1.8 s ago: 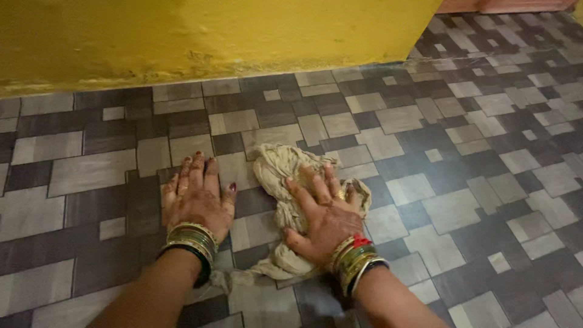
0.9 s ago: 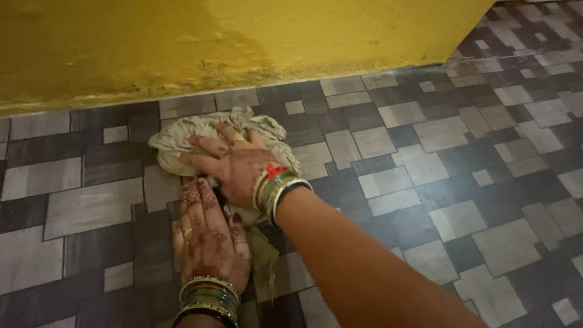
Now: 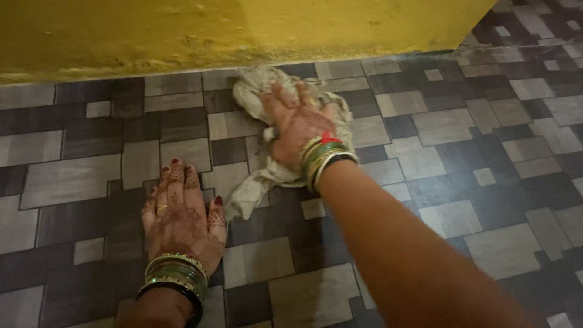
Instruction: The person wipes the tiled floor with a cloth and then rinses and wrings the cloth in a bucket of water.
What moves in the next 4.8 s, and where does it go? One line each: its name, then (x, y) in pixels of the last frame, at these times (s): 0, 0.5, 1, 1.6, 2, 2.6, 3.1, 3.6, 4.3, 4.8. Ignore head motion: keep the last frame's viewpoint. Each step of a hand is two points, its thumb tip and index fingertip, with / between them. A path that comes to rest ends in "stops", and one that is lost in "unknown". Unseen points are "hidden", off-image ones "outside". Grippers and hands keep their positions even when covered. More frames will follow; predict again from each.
crumpled beige cleaning cloth: (291, 123) (365, 122) (315, 158) (312, 201) (378, 221) (469, 216) (468, 215) (474, 218) (389, 171) (381, 136)
left hand: (215, 204)/(186, 162) (224, 207)/(195, 168) (232, 186)/(201, 153) (247, 155)/(207, 124) (245, 161)/(210, 126) (338, 149)/(305, 110) (361, 166)/(331, 130) (371, 176)/(339, 139) (351, 211)/(325, 167) (344, 211)/(319, 165)
right hand: (285, 147)/(261, 93) (344, 133)/(346, 97) (267, 204)/(272, 146) (290, 248)/(273, 205) (364, 264)/(347, 211) (441, 240)/(443, 196) (439, 239)/(440, 194) (445, 236)/(444, 192) (365, 195)/(352, 151) (363, 161)/(347, 116)

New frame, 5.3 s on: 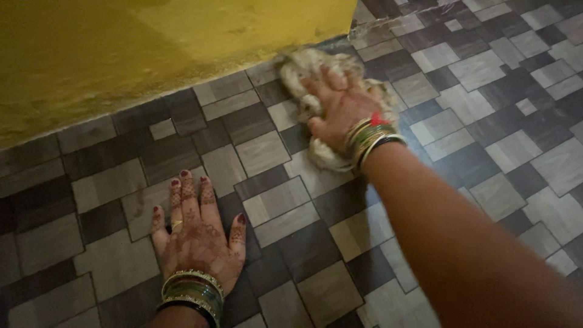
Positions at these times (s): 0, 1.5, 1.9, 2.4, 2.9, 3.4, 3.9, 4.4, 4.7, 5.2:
crumpled beige cleaning cloth: (335, 102) (320, 226) (356, 234) (421, 156) (432, 150) (436, 141) (447, 125) (384, 75) (375, 68) (389, 68)
left hand: (237, 219)/(200, 176) (238, 213)/(201, 174) (239, 215)/(203, 177) (239, 220)/(201, 182) (270, 179)/(251, 156) (349, 134)/(332, 96) (371, 136)/(352, 95) (361, 138)/(346, 92) (353, 142)/(336, 94) (347, 145)/(333, 98)
right hand: (310, 124)/(300, 74) (314, 290)/(281, 265) (373, 294)/(328, 271) (397, 184)/(381, 149) (398, 166)/(400, 126) (404, 159)/(405, 113) (414, 138)/(411, 96) (357, 95)/(347, 60) (346, 83)/(346, 42) (350, 70)/(379, 34)

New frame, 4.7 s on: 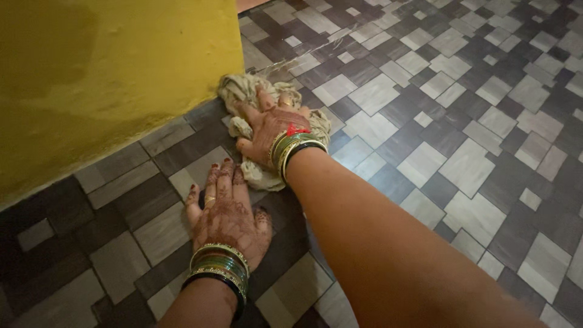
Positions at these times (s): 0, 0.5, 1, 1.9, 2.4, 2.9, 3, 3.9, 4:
crumpled beige cleaning cloth: (271, 126) (288, 122) (326, 149) (429, 237) (416, 250) (349, 267) (347, 265) (327, 209) (331, 197)
left hand: (260, 210)/(233, 160) (255, 212)/(233, 163) (250, 209)/(230, 160) (235, 212)/(212, 168) (228, 209)/(201, 168) (207, 208)/(185, 168) (208, 205)/(186, 167) (168, 238)/(147, 208) (165, 273)/(141, 239)
right hand: (241, 147)/(236, 103) (245, 131)/(272, 89) (283, 159)/(313, 116) (384, 240)/(416, 199) (365, 269)/(383, 210) (301, 307)/(307, 235) (299, 301)/(307, 232) (280, 229)/(292, 181) (284, 212)/(297, 170)

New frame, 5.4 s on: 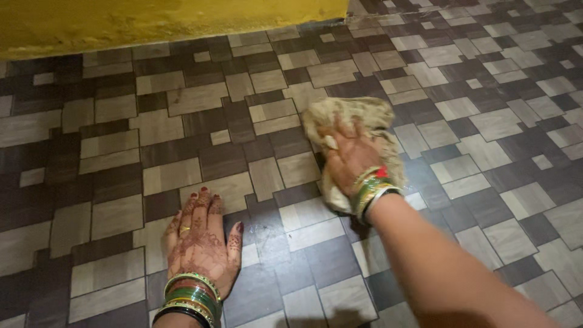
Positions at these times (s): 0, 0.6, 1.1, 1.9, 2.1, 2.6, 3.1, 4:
crumpled beige cleaning cloth: (353, 146) (260, 171) (295, 187) (436, 199) (433, 201) (404, 203) (344, 203) (187, 225)
left hand: (238, 226)/(214, 192) (220, 224)/(191, 182) (218, 221)/(192, 181) (226, 216)/(199, 177) (231, 215)/(208, 176) (217, 237)/(201, 195) (204, 249)/(192, 211) (125, 252)/(87, 215)
right hand: (331, 151)/(323, 131) (243, 200)/(224, 176) (304, 234)/(265, 198) (418, 228)/(408, 184) (413, 221)/(406, 182) (381, 219)/(378, 185) (318, 221)/(314, 185) (145, 270)/(145, 215)

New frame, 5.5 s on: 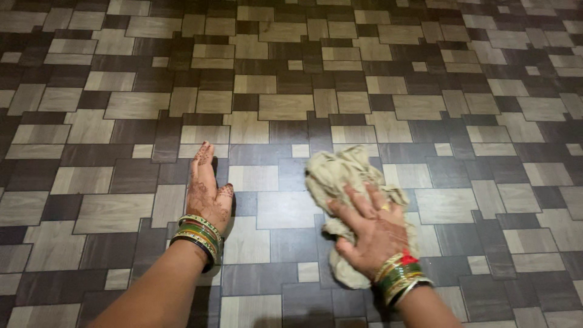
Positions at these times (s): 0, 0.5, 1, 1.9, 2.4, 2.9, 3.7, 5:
crumpled beige cleaning cloth: (355, 210) (456, 213) (495, 227) (315, 192) (227, 193) (254, 214) (376, 239) (304, 205)
left hand: (227, 187)/(209, 144) (230, 187)/(213, 143) (238, 189)/(223, 144) (191, 169)/(186, 145) (160, 156)/(169, 148) (203, 176)/(183, 148) (237, 182)/(220, 151) (255, 205)/(224, 168)
right hand: (340, 244)/(331, 202) (433, 236)/(431, 199) (460, 236)/(479, 205) (274, 217)/(281, 170) (214, 240)/(190, 203) (258, 272)/(216, 245) (376, 280)/(343, 244) (283, 246)/(264, 201)

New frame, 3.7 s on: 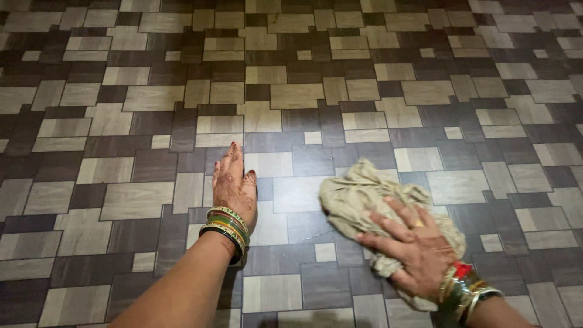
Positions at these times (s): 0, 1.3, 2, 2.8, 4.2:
crumpled beige cleaning cloth: (390, 228) (317, 194) (292, 143) (409, 130) (494, 228)
left hand: (251, 172)/(235, 142) (269, 194)/(240, 158) (247, 200)/(214, 161) (255, 202)/(221, 165) (254, 196)/(232, 167)
right hand: (389, 268)/(356, 233) (297, 234)/(279, 190) (270, 166)/(261, 125) (381, 135)/(407, 121) (455, 217)/(502, 216)

